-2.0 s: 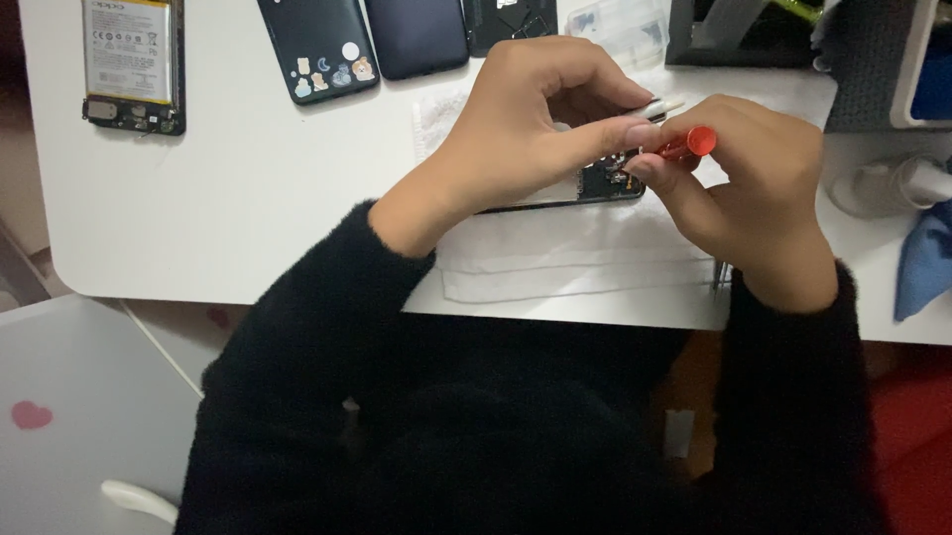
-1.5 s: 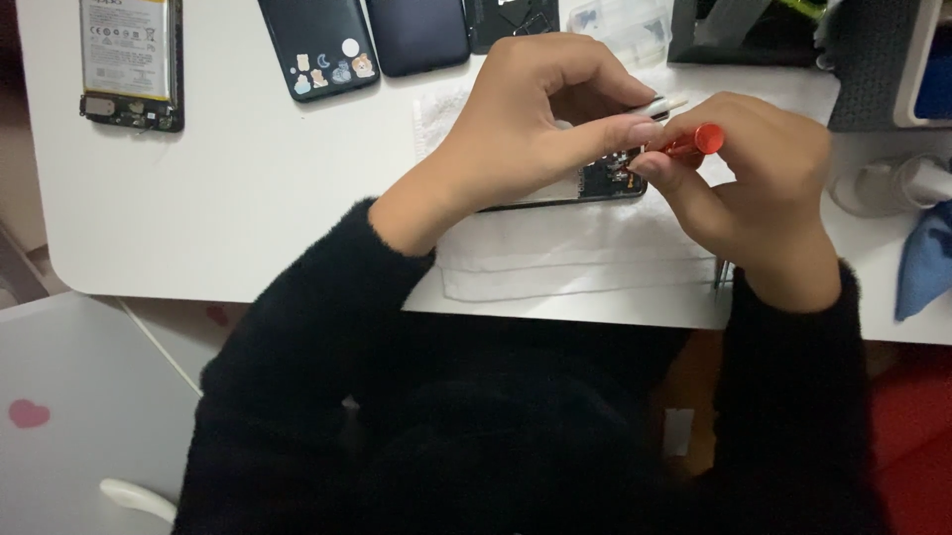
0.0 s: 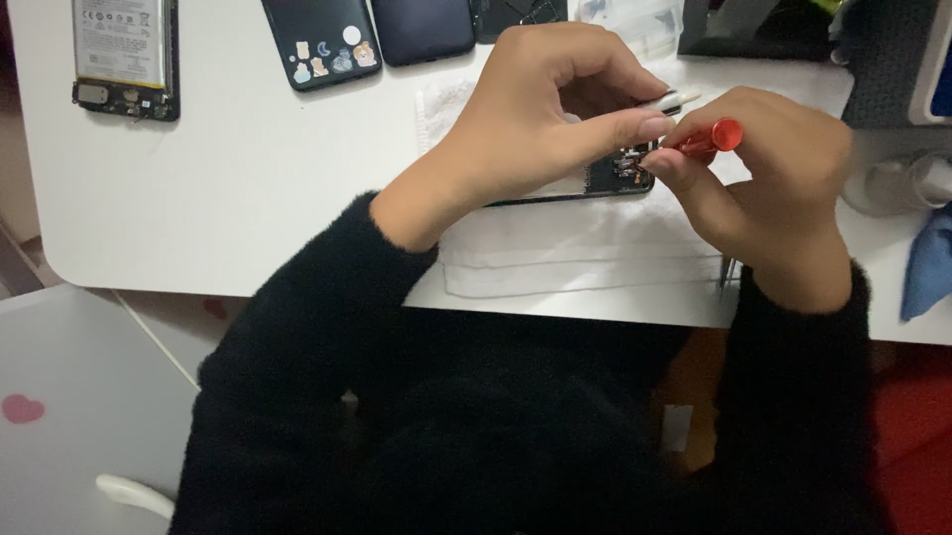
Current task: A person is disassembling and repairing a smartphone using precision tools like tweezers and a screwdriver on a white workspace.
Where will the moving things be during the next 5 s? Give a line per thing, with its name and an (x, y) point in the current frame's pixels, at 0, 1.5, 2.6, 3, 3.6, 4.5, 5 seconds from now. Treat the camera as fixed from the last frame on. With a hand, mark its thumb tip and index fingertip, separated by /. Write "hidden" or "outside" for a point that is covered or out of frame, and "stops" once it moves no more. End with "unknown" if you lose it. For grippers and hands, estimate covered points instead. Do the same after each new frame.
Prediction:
red precision screwdriver: (696, 144) (697, 140) (700, 138) (701, 137) (701, 139) (701, 150) (706, 123)
small SIM card tray: (666, 103) (664, 102) (663, 101) (606, 68) (587, 54) (561, 35) (561, 35)
left hand: (668, 125)/(654, 104) (672, 125)/(655, 101) (671, 123)/(657, 104) (610, 78)/(600, 80) (515, 60)/(541, 60) (714, 176)/(693, 150) (680, 141)/(700, 141)
right hand: (643, 147)/(672, 145) (646, 148)/(675, 144) (646, 149)/(673, 138) (642, 150)/(670, 143) (644, 150)/(671, 144) (645, 137)/(689, 157) (717, 156)/(745, 78)

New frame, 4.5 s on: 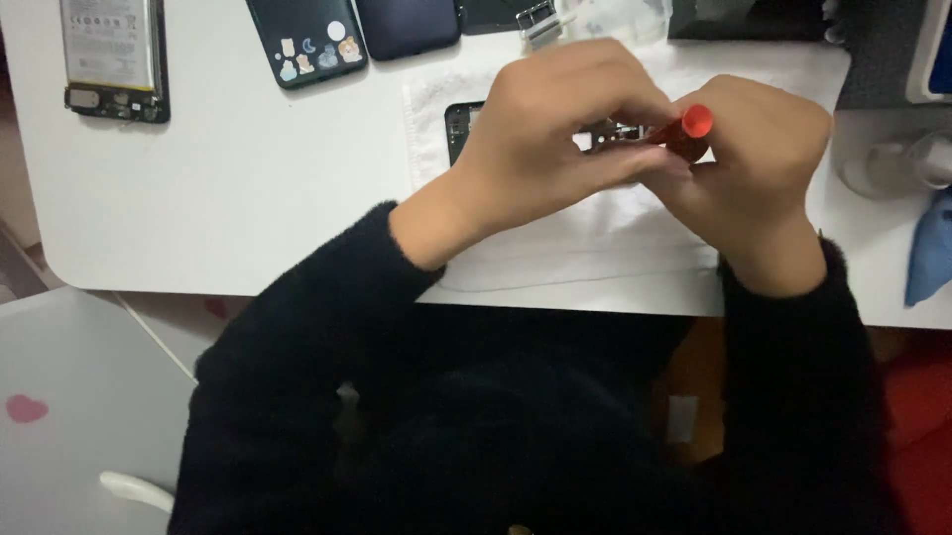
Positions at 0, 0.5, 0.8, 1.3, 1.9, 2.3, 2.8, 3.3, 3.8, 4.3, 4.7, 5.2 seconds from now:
red precision screwdriver: (684, 134) hidden (781, 163) (809, 159) (801, 143) (837, 169) (820, 174) hidden outside (851, 160) (932, 268) hidden
small SIM card tray: (538, 21) (538, 21) (538, 21) (538, 21) (538, 21) (538, 21) (538, 21) (538, 21) (549, 35) outside (635, 66) outside
left hand: (693, 158)/(671, 132) (660, 124)/(680, 123) (658, 162)/(649, 151) (681, 198)/(672, 153) (676, 182)/(672, 153) (657, 162)/(662, 172) (628, 159)/(646, 169) (647, 148)/(657, 145) (553, 52)/(544, 33) outside (619, 65)/(637, 41) (633, 45)/(672, 25)
right hand: (630, 123)/(677, 142) (699, 139)/(722, 58) (669, 122)/(697, 140) (663, 125)/(694, 142) (649, 136)/(671, 138) (656, 155)/(669, 148) (660, 156)/(660, 143) (654, 118)/(657, 116) (780, 27)/(760, 53) (686, 91)/(719, 66) (624, 83)/(627, 88) outside

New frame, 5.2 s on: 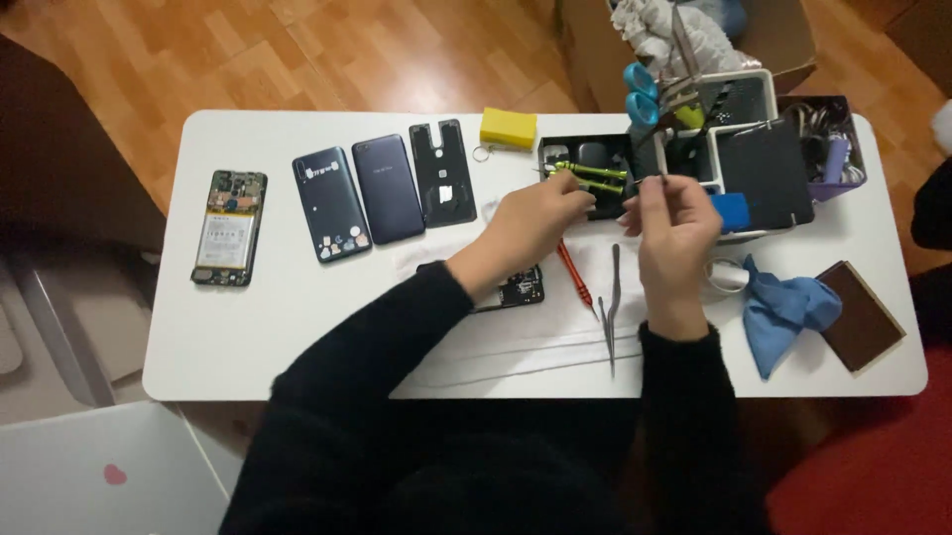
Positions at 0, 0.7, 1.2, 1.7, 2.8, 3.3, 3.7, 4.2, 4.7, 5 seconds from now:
black phone mid-frame with silver plate: (488, 291) (488, 291) (488, 291) (488, 291) (514, 259) (513, 259) (515, 264) (526, 258) stops
opened phone with exposed battery: (229, 227) (280, 158) (288, 167) (290, 167) (313, 237) (315, 237) (315, 240) (317, 250) (313, 258) (323, 258)
small SIM card tray: (656, 180) (596, 212) (592, 211) (592, 211) hidden hidden hidden (595, 214) stops
left hand: (572, 208)/(592, 200) (308, 209)/(239, 169) (307, 214)/(254, 189) (292, 210)/(255, 185) (306, 293)/(270, 241) (308, 291)/(263, 251) (309, 294)/(255, 246) (317, 306)/(265, 257) (325, 311)/(272, 254) (282, 272)/(282, 251)
right hand: (651, 178)/(640, 188) (594, 216)/(606, 215) (601, 210)/(609, 206) (597, 216)/(602, 210) (529, 253)/(532, 238) (528, 252)/(533, 238) (530, 244)/(531, 226) (416, 251)/(382, 216) (328, 252)/(304, 225) (340, 249)/(314, 224)

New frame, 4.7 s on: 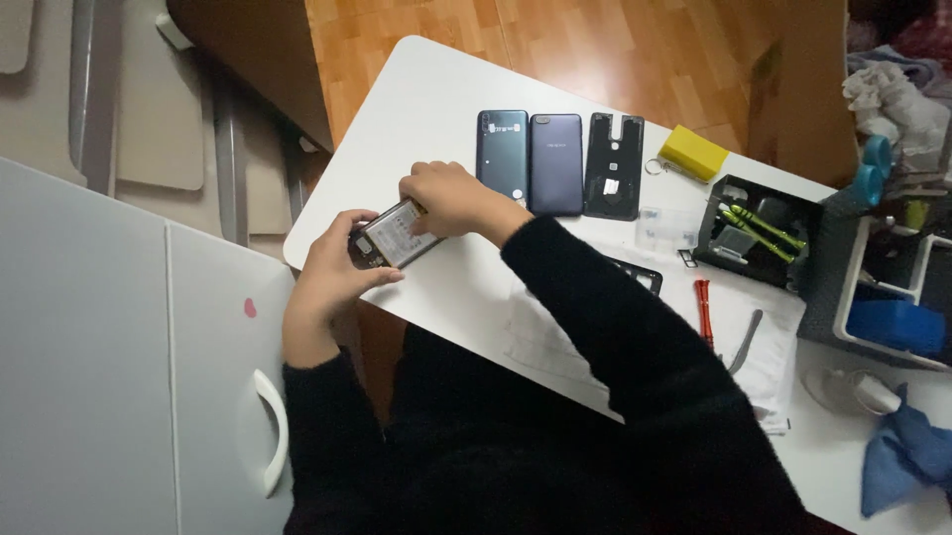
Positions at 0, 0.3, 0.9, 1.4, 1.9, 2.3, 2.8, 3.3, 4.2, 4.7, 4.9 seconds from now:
black phone mid-frame with silver plate: (628, 278) (628, 278) (591, 278) (727, 238) (630, 293) (614, 297) (612, 298) (608, 297) (608, 298) (608, 297) (617, 297)
opened phone with exposed battery: (408, 229) (417, 231) (453, 224) (609, 297) (592, 308) (608, 302) (608, 303) (605, 303) (605, 304) (605, 303) (613, 303)
left hand: (403, 279)/(371, 215) (374, 234)/(380, 216) (398, 216)/(405, 205) (580, 262)/(585, 258) (564, 271)/(571, 264) (555, 261)/(558, 259) (540, 282)/(548, 271) (544, 299)/(544, 292) (538, 295)/(548, 290) (567, 322)/(583, 270) (567, 323)/(583, 271)
right hand: (415, 227)/(401, 197) (429, 227)/(412, 198) (600, 307)/(607, 251) (715, 269)/(709, 261) (617, 325)/(630, 249) (589, 328)/(620, 255) (585, 327)/(617, 258) (582, 328)/(613, 260) (582, 329)/(612, 260) (581, 341)/(611, 257) (620, 356)/(653, 264)

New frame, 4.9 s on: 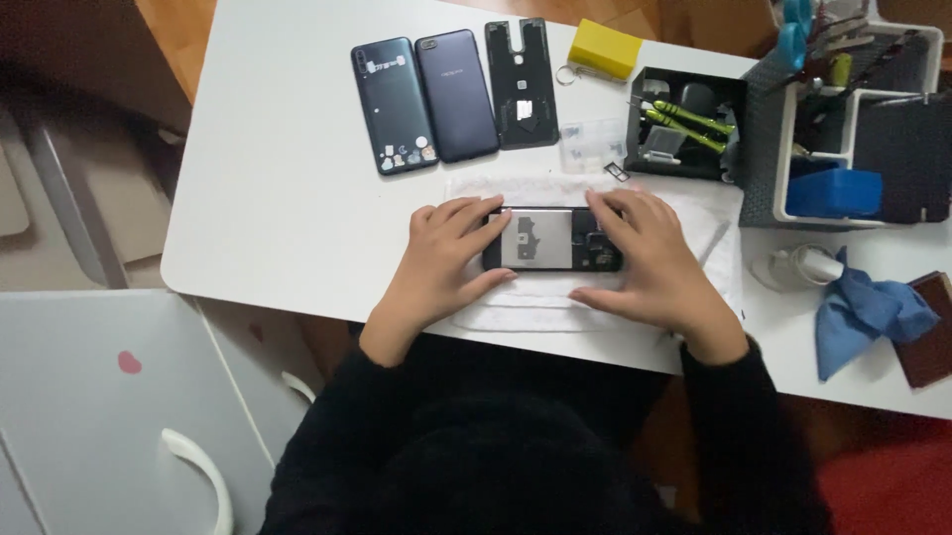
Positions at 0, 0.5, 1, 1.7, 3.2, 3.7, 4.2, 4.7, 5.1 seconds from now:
black phone mid-frame with silver plate: (552, 238) (555, 237) (552, 239) (554, 236) (577, 244) (573, 239) (563, 239) stops
opened phone with exposed battery: (552, 241) (555, 240) (552, 242) (554, 239) (576, 247) (573, 242) (562, 242) stops
left hand: (510, 275)/(512, 215) (510, 272)/(506, 213) (509, 274)/(508, 214) (524, 268)/(527, 214) (590, 280)/(600, 216) (588, 272)/(609, 201) (592, 272)/(605, 206) stops
right hand: (571, 294)/(584, 188) (602, 273)/(611, 211) (599, 277)/(609, 214) (601, 270)/(605, 219) (628, 242)/(645, 199) (644, 222)/(647, 234) (635, 213)/(653, 232) (643, 195)/(646, 178) (616, 163)/(609, 151)

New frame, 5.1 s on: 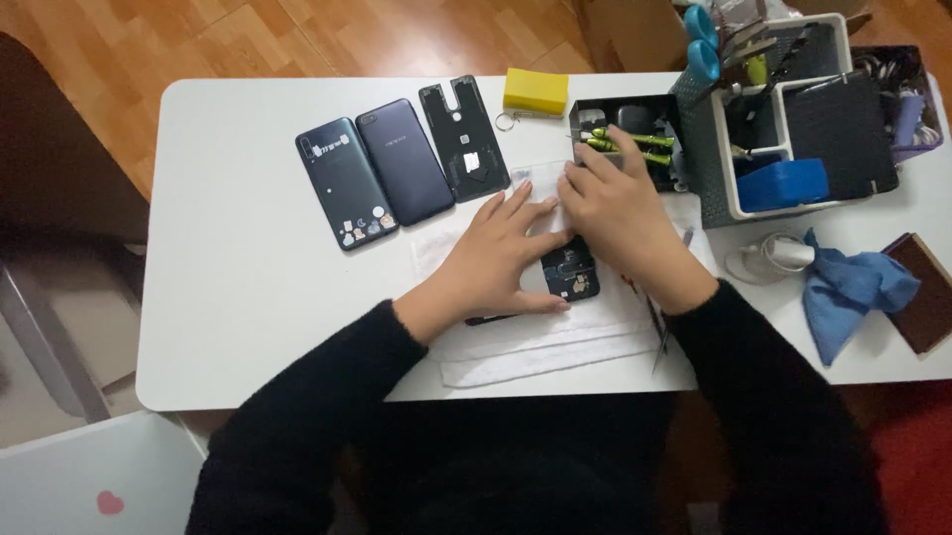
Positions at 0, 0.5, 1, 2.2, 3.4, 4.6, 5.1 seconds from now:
red precision screwdriver: (613, 238) (613, 238) (613, 238) (595, 257) (595, 196) (701, 161) (615, 182)
left hand: (568, 308)/(565, 241) (566, 312)/(559, 246) (567, 312)/(565, 243) (567, 309)/(570, 235) (569, 310)/(570, 236) (562, 263)/(571, 233) (556, 268)/(564, 236)
right hand: (572, 194)/(562, 185) (563, 194)/(557, 189) (574, 152)/(573, 152) (593, 260)/(609, 261) (590, 200)/(596, 185) (712, 142)/(711, 158) (610, 199)/(613, 173)

